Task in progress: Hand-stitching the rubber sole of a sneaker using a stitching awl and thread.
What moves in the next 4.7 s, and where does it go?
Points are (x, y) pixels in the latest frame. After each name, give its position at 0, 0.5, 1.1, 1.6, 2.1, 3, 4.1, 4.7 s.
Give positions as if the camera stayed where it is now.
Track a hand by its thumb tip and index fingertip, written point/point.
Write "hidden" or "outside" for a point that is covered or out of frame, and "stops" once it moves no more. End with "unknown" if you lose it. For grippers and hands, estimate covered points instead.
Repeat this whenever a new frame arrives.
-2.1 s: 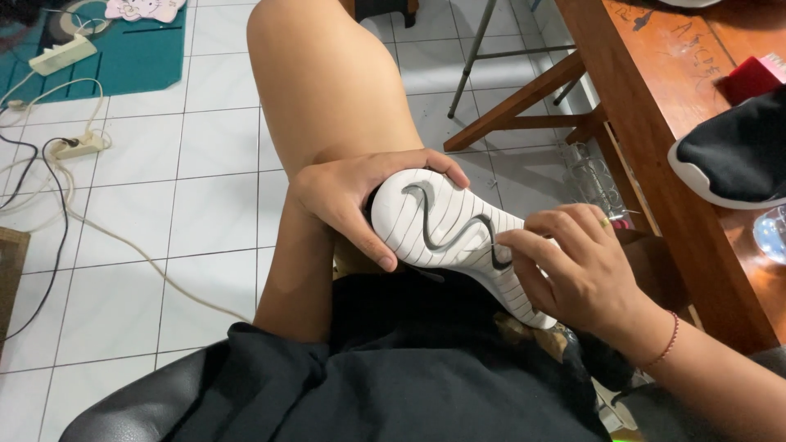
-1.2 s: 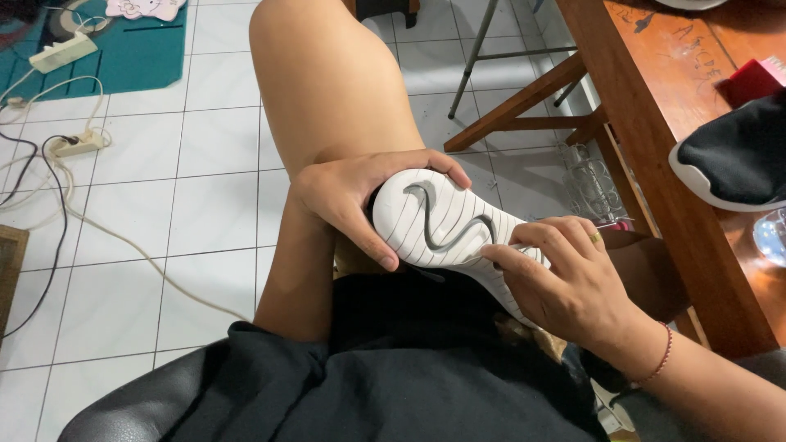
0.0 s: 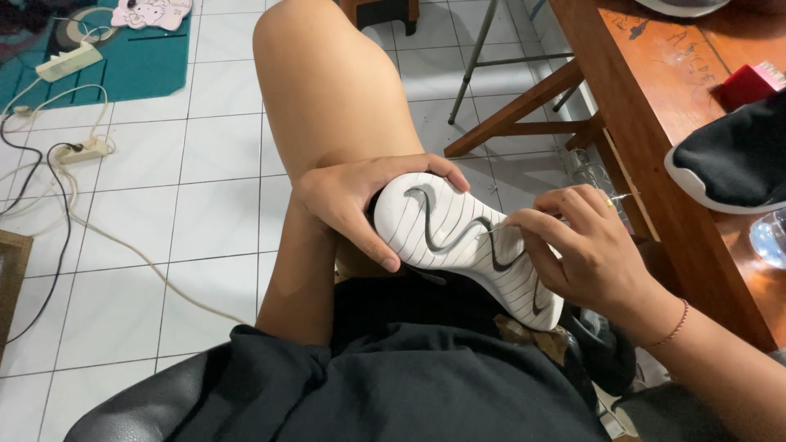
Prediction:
thin double-ended metal hook awl: (559, 214) (561, 210) (563, 208) (559, 225) (555, 224) (580, 209) (587, 206) (586, 192)
left hand: (392, 271)/(462, 190) (393, 271)/(462, 192) (392, 272)/(462, 191) (390, 274)/(462, 193) (391, 271)/(462, 192) (388, 272)/(461, 192) (381, 277)/(457, 196) (378, 279)/(459, 197)
right hand: (528, 226)/(516, 217) (530, 222)/(517, 214) (533, 218)/(520, 213) (525, 241)/(514, 237) (522, 236)/(506, 236) (528, 225)/(525, 222) (545, 222)/(533, 224) (551, 200)/(534, 197)

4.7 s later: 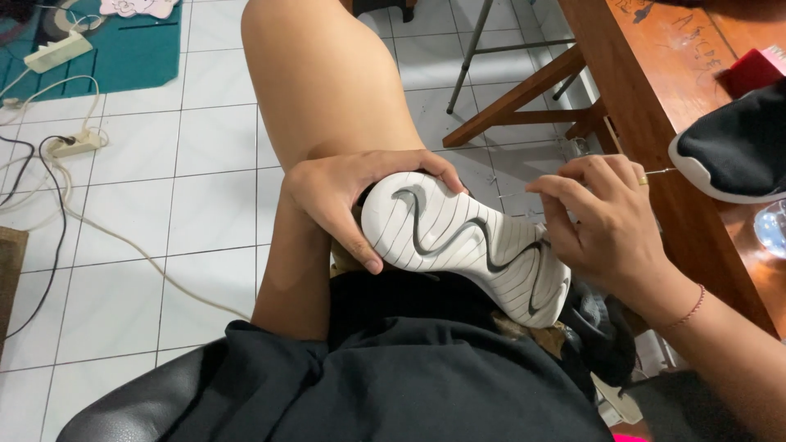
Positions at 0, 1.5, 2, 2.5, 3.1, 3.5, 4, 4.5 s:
thin double-ended metal hook awl: (587, 183) (594, 178) (560, 227) (567, 224) (568, 223) (567, 220) (579, 207) (580, 208)
right hand: (552, 192)/(534, 188) (560, 185)/(549, 181) (521, 250)/(500, 248) (520, 248)/(501, 247) (519, 247)/(500, 246) (521, 247)/(503, 244) (534, 228)/(520, 229) (537, 227)/(523, 231)

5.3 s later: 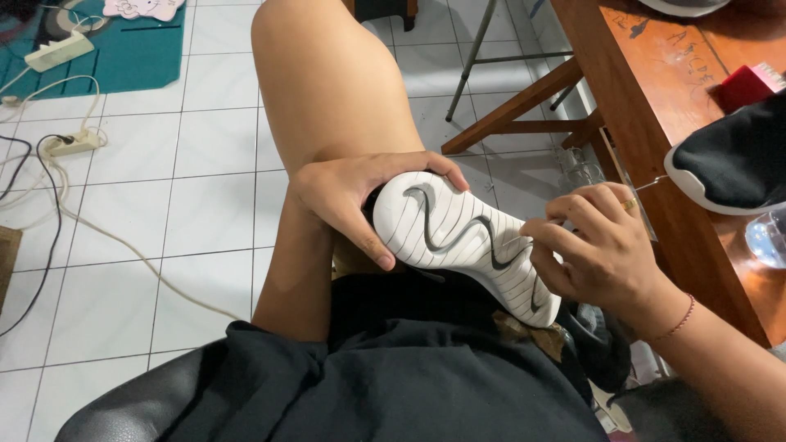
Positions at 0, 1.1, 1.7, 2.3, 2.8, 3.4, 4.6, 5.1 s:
thin double-ended metal hook awl: (582, 212) (574, 230) (575, 225) (575, 223) (579, 212) (580, 223) stops
right hand: (542, 226)/(529, 234) (522, 256)/(515, 251) (525, 255)/(517, 251) (525, 254)/(511, 247) (533, 240)/(523, 236) (530, 255)/(519, 248) (532, 248)/(525, 243) (538, 244)/(523, 246)

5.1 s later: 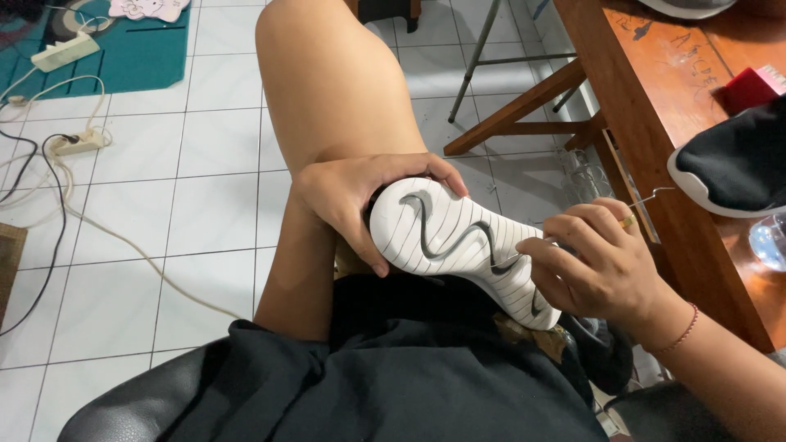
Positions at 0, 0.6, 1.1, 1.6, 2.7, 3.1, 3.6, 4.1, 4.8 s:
black sneaker with white wavy-grooved sole: (467, 249) (433, 232) (437, 235) (438, 237) (437, 235) (439, 236) (436, 243) stops
thin double-ended metal hook awl: (588, 225) (584, 226) (554, 247) (566, 237) (570, 244) (569, 235) (558, 246) (560, 255) (559, 236)
left hand: (379, 277)/(461, 194) (344, 251)/(407, 151) (351, 247)/(417, 155) (352, 250)/(418, 161) (350, 248)/(418, 160) (352, 250)/(420, 162) (345, 273)/(434, 175) (346, 265)/(420, 173) (344, 268)/(424, 178)
right hand: (541, 245)/(525, 247) (537, 241)/(526, 239) (523, 259)/(494, 252) (526, 257)/(500, 249) (522, 266)/(504, 254) (529, 254)/(510, 247) (516, 264)/(496, 251) (514, 278)/(491, 264) (524, 264)/(502, 252)

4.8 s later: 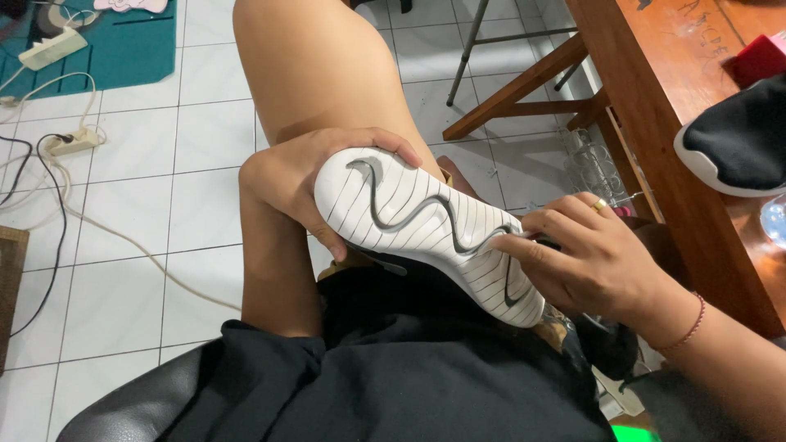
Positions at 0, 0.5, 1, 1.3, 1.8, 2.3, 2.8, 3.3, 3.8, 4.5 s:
black sneaker with white wavy-grooved sole: (429, 233) (431, 233) (430, 233) (429, 234) (429, 234) (563, 124) (590, 94) (584, 102) (588, 118) (488, 193)
thin double-ended metal hook awl: (559, 222) (576, 214) (574, 220) (581, 212) (579, 216) (733, 253) (676, 250) (609, 228) (607, 234) (633, 252)
left hand: (335, 264)/(415, 168) (337, 264)/(414, 166) (336, 265)/(414, 167) (336, 265)/(414, 169) (340, 265)/(415, 166) (455, 80)/(470, 100) (463, 120)/(503, 129) (462, 130)/(513, 140) (470, 126)/(509, 135) (388, 214)/(425, 96)
right hand: (524, 252)/(501, 241) (538, 229)/(518, 228) (531, 235)/(517, 235) (539, 228)/(518, 228) (538, 229)/(522, 229) (684, 234)/(689, 228) (624, 240)/(613, 253) (548, 246)/(530, 227) (537, 261)/(526, 239) (593, 261)/(563, 253)

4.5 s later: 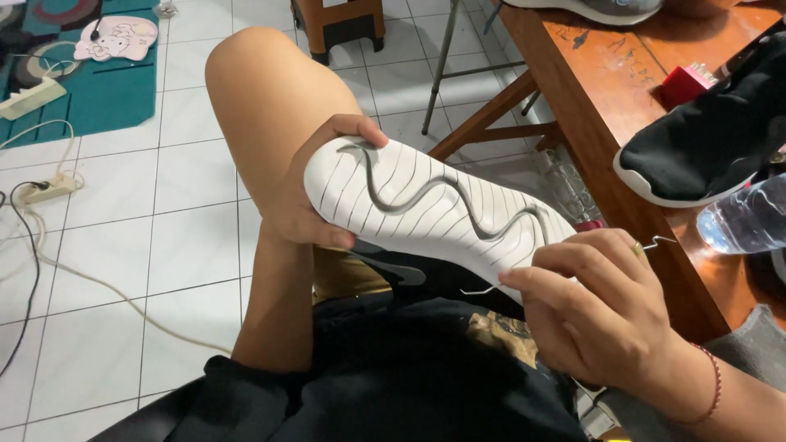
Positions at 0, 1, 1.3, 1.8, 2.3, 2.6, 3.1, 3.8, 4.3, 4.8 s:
black sneaker with white wavy-grooved sole: (440, 221) (419, 262) (421, 265) (417, 271) stops
thin double-ended metal hook awl: (569, 266) (545, 260) (541, 261) (529, 264) (527, 267) (527, 266) (527, 265) (537, 267) (542, 270) (553, 264)
left hand: (350, 246)/(377, 140) (337, 271)/(390, 179) (340, 270)/(401, 174) (337, 290)/(406, 183) (337, 289)/(404, 195) (336, 288)/(405, 191) (337, 286)/(407, 188) (335, 287)/(406, 188) (329, 290)/(388, 210) (333, 290)/(390, 211)
right hand: (537, 277)/(510, 272) (498, 286)/(478, 274) (499, 286)/(478, 273) (483, 291)/(464, 276) (486, 289)/(462, 277) (483, 288)/(458, 277) (486, 285)/(462, 272) (486, 294)/(470, 283) (490, 291)/(474, 285) (492, 284)/(487, 282)

